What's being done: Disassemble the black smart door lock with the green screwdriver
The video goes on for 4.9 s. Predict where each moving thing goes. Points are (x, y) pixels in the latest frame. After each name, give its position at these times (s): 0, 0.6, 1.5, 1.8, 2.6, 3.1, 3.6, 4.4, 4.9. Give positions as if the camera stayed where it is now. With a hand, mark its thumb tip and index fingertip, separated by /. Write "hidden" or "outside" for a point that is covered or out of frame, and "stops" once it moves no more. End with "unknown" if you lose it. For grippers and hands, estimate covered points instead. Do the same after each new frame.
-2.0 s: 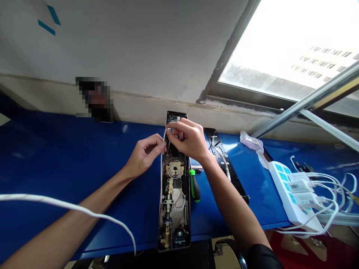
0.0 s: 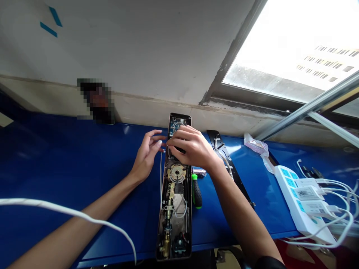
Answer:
short cable with white connector: hidden hidden hidden hidden hidden hidden (184, 142) (202, 135) hidden
left hand: (161, 142)/(161, 132) (169, 149)/(174, 136) (172, 154)/(174, 138) (173, 154)/(175, 139) (179, 161)/(183, 144) (179, 161)/(181, 142) (176, 160)/(179, 140) (177, 160)/(179, 140) (175, 159)/(175, 139)
right hand: (171, 145)/(167, 147) (185, 135)/(179, 134) (179, 140)/(181, 143) (180, 140)/(183, 143) (193, 153)/(189, 151) (190, 151)/(185, 147) (189, 150)/(184, 152) (199, 147)/(197, 147) (196, 177)/(197, 171)

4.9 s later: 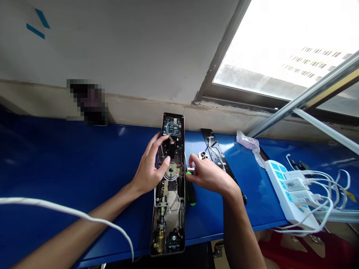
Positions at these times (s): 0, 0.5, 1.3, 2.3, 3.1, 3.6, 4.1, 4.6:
green and black screwdriver: (191, 188) (211, 168) (235, 118) (242, 134) hidden hidden hidden hidden
left hand: (168, 157)/(168, 137) (165, 150)/(163, 134) (164, 152)/(162, 139) (170, 159)/(168, 146) (170, 158)/(168, 145) (170, 156)/(167, 143) stops
right hand: (189, 174)/(190, 168) (205, 165)/(202, 157) (212, 120)/(217, 109) (203, 138)/(206, 131) (202, 137)/(204, 136) (184, 144)/(206, 141) (198, 143)/(204, 143) (207, 151)/(203, 143)

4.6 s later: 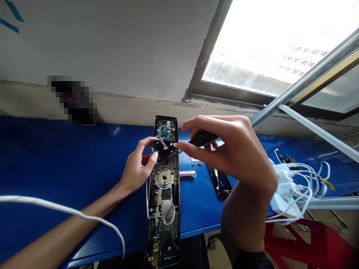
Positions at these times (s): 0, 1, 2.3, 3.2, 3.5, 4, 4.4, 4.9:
green and black screwdriver: (199, 140) (197, 140) (195, 134) (198, 133) (217, 127) (251, 132) (250, 132) (248, 127)
left hand: (158, 154)/(156, 139) (158, 161)/(164, 145) (159, 161)/(164, 145) (159, 161)/(165, 146) (165, 162)/(171, 151) (188, 149)/(186, 157) (190, 151)/(191, 157) (184, 149)/(187, 150)
right hand: (187, 146)/(184, 139) (187, 141)/(184, 136) (184, 138)/(175, 124) (197, 138)/(184, 129) (211, 137)/(206, 124) (244, 139)/(240, 127) (244, 140)/(238, 129) (238, 137)/(238, 122)

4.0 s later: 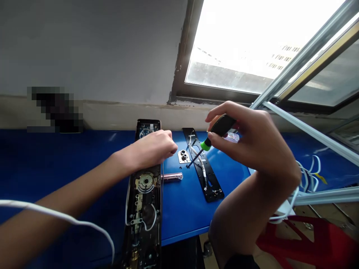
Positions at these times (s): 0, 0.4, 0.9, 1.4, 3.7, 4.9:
green and black screwdriver: (217, 130) (221, 130) (212, 125) (146, 122) (137, 140) (137, 140)
left hand: (169, 151)/(168, 159) (176, 152)/(178, 158) (164, 151)/(168, 152) (129, 159)/(139, 157) unknown
right hand: (212, 137)/(206, 125) (216, 138)/(209, 128) (206, 135)/(202, 120) (142, 134)/(135, 115) (134, 147)/(115, 133) (136, 143)/(118, 137)

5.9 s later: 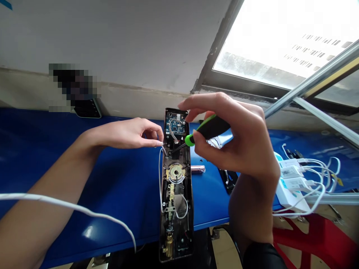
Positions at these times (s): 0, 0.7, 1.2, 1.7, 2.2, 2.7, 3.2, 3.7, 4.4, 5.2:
green and black screwdriver: (206, 129) (203, 128) (206, 131) (203, 129) (218, 118) (263, 112) (254, 128) (259, 130) (259, 128) (224, 107)
left hand: (164, 145)/(160, 145) (166, 144)/(158, 144) (166, 144)/(158, 144) (166, 146)/(161, 146) (167, 151)/(170, 145) (180, 152)/(177, 156) (199, 155)/(195, 160) (198, 145)/(199, 149) (201, 146)/(204, 147) (177, 144)/(179, 136)
right hand: (197, 135)/(180, 115) (193, 133)/(181, 117) (197, 134)/(183, 123) (196, 138)/(180, 111) (209, 133)/(200, 107) (242, 130)/(254, 94) (251, 138)/(237, 117) (254, 138)/(244, 119) (255, 136)/(244, 118) (219, 115)/(214, 98)

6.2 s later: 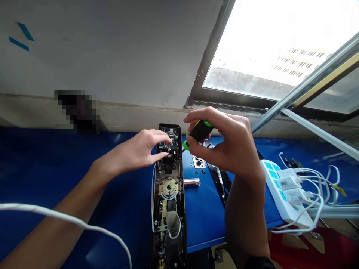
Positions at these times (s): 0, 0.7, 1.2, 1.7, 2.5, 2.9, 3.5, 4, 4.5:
green and black screwdriver: (197, 134) (199, 135) (200, 134) (200, 137) (199, 138) (200, 139) (201, 138) (203, 139) (204, 141)
left hand: (169, 153)/(173, 146) (162, 149)/(173, 143) (163, 154)/(167, 140) (171, 157)/(172, 132) (163, 143)/(167, 140) (160, 145)/(161, 149) (166, 153)/(168, 155) (169, 157)/(173, 127) (170, 162)/(177, 136)
right hand: (196, 139)/(186, 126) (189, 136)/(188, 129) (190, 136)/(189, 128) (185, 136)/(186, 128) (190, 139)/(184, 129) (192, 140)/(183, 129) (192, 139)/(184, 128) (192, 140)/(184, 132) (196, 142)/(185, 131)

